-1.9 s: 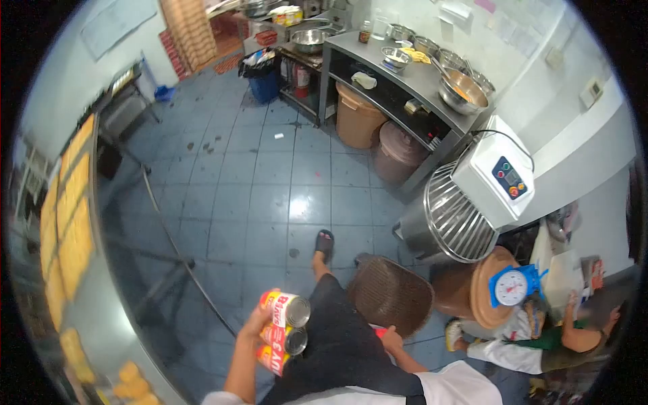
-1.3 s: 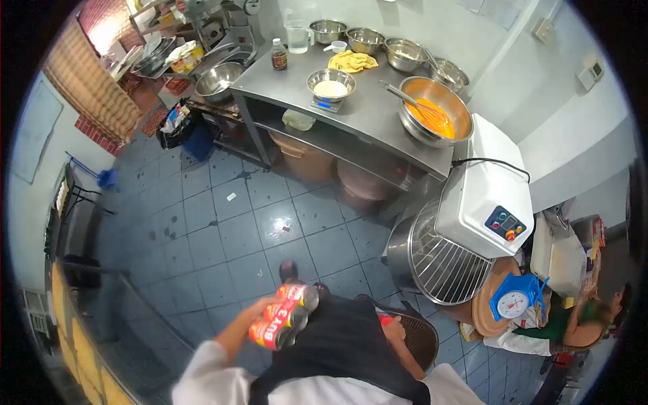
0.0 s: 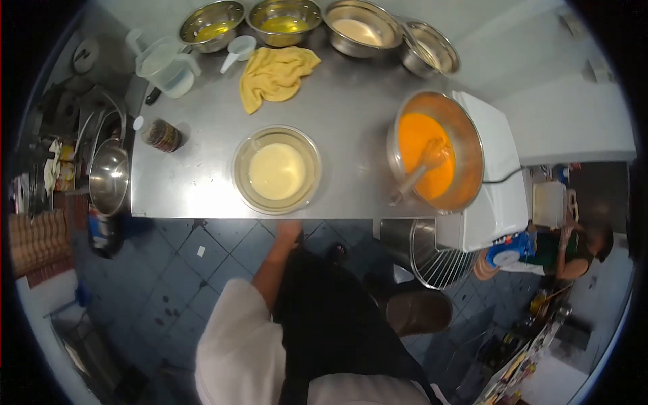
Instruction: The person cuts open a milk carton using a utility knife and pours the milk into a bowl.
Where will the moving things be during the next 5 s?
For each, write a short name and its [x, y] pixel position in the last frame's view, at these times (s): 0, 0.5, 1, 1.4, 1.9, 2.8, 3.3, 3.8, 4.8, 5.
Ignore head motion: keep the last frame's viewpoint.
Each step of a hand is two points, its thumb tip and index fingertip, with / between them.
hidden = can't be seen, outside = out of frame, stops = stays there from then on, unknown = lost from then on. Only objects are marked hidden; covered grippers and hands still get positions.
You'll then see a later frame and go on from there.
red and blue milk carton: hidden hidden [396, 295] [367, 312] [366, 303] [185, 302] [119, 213] [131, 203] [138, 207] [137, 206]
red and black utility knife: hidden hidden hidden hidden hidden [204, 319] [143, 323] [114, 292] [124, 197] [127, 192]
left hand: [299, 214]/[296, 206] [321, 256]/[322, 251] [361, 256]/[366, 245] [379, 209]/[379, 196] [373, 212]/[376, 198] [206, 341]/[198, 318] [146, 345]/[143, 322] [127, 317]/[116, 286] [137, 214]/[134, 184] [141, 210]/[138, 184]
right hand: [380, 319]/[392, 319] [381, 324]/[392, 323] [395, 312]/[408, 302] [373, 332]/[385, 319] [372, 327]/[383, 312] [201, 308]/[175, 274] [120, 211]/[107, 182] [114, 195]/[123, 161] [124, 215]/[130, 192] [118, 217]/[127, 199]

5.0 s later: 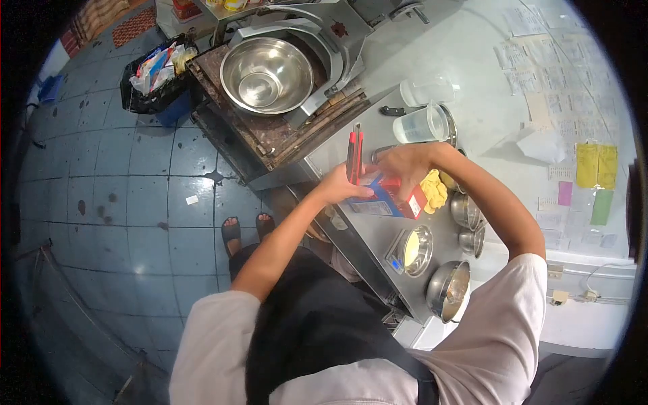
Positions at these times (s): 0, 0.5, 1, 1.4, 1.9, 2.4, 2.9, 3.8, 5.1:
red and blue milk carton: [385, 195] [387, 195] [395, 188] [404, 185] [405, 195] [404, 197] [393, 207] [388, 216] [381, 194]
red and black utility knife: [354, 157] [351, 158] [353, 161] [394, 148] [395, 168] [391, 179] [400, 183] [293, 283] [304, 364]
left hand: [371, 195]/[372, 170] [372, 194]/[370, 170] [376, 192]/[365, 178] [408, 192]/[400, 165] [411, 193]/[404, 173] [407, 202]/[397, 164] [410, 208]/[399, 182] [308, 290]/[287, 285] [317, 360]/[307, 362]
right hand: [406, 202]/[374, 175] [403, 203]/[397, 173] [398, 193]/[421, 159] [402, 199]/[417, 181] [405, 205]/[419, 186] [408, 204]/[416, 185] [400, 200]/[408, 174] [410, 182]/[408, 183] [404, 163]/[398, 154]

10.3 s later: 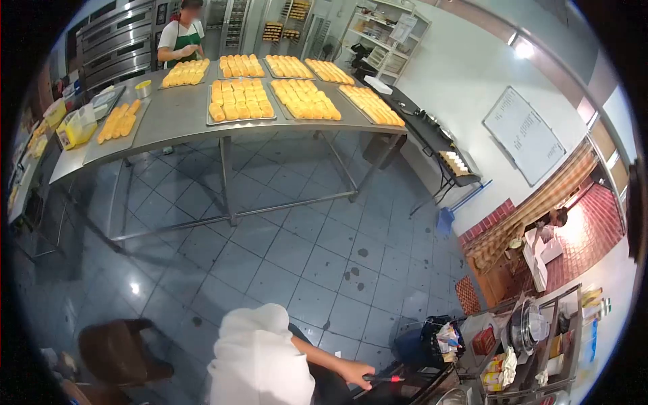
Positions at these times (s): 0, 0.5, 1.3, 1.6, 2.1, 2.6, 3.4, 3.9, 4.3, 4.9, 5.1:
red and black utility knife: hidden hidden [422, 348] [427, 362] [401, 385] outside outside outside outside hidden outside

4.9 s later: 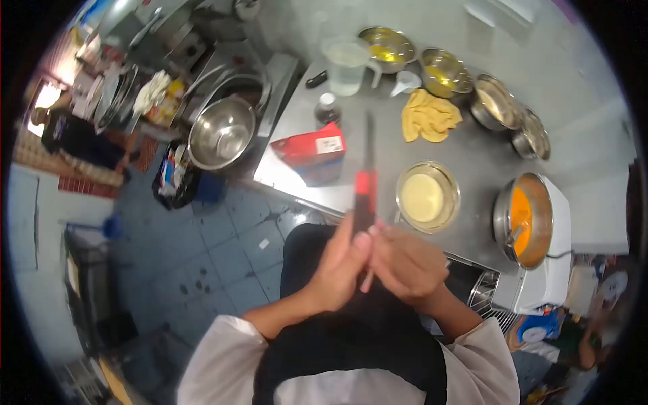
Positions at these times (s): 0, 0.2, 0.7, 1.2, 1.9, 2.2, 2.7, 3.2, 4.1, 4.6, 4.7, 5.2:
red and blue milk carton: [314, 155] [314, 155] [298, 160] [310, 151] [305, 155] [314, 156] [310, 156] [305, 154] stops
red and black utility knife: [364, 205] [322, 202] [247, 145] [271, 128] [236, 192] [256, 178] [265, 177] [241, 184] [205, 183] [215, 181] [214, 179] [246, 176]
left hand: [361, 234]/[381, 225] [317, 226]/[344, 212] [277, 155]/[272, 144] [282, 136]/[286, 139] [237, 195]/[241, 179] [253, 191]/[256, 155] [266, 192]/[260, 155] [230, 174]/[246, 156] [191, 173]/[225, 158] [197, 172]/[230, 161] [197, 169]/[230, 158] [252, 182]/[245, 157]
right hand: [375, 252]/[374, 236] [346, 235]/[339, 215] [284, 149]/[283, 136] [287, 134]/[290, 130] [285, 121]/[285, 113] [281, 122]/[283, 117] [283, 121]/[285, 116] [257, 141]/[260, 128] [201, 203]/[200, 170] [214, 202]/[221, 180] [214, 201]/[221, 180] [270, 124]/[272, 118]

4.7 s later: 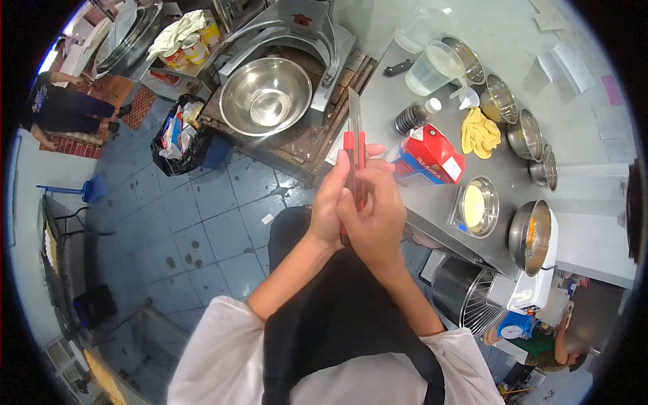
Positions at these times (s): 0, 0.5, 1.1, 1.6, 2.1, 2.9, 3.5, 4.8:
red and blue milk carton: [427, 157] [427, 157] [432, 158] [433, 158] [430, 160] [432, 158] [436, 158] [441, 152]
red and black utility knife: [354, 167] [374, 168] [403, 165] [409, 164] [411, 168] [413, 163] [417, 161] [425, 150]
left hand: [336, 149]/[377, 146] [389, 179]/[371, 145] [412, 182]/[394, 136] [410, 179]/[402, 138] [415, 183]/[405, 142] [417, 178]/[405, 139] [425, 178]/[413, 144] [432, 165]/[421, 134]
right hand: [347, 194]/[363, 170] [445, 132]/[447, 125] [437, 128]/[437, 122] [433, 127]/[437, 122] [432, 125]/[436, 120] [430, 125]/[429, 117] [432, 125]/[430, 117] [435, 114]/[434, 108]

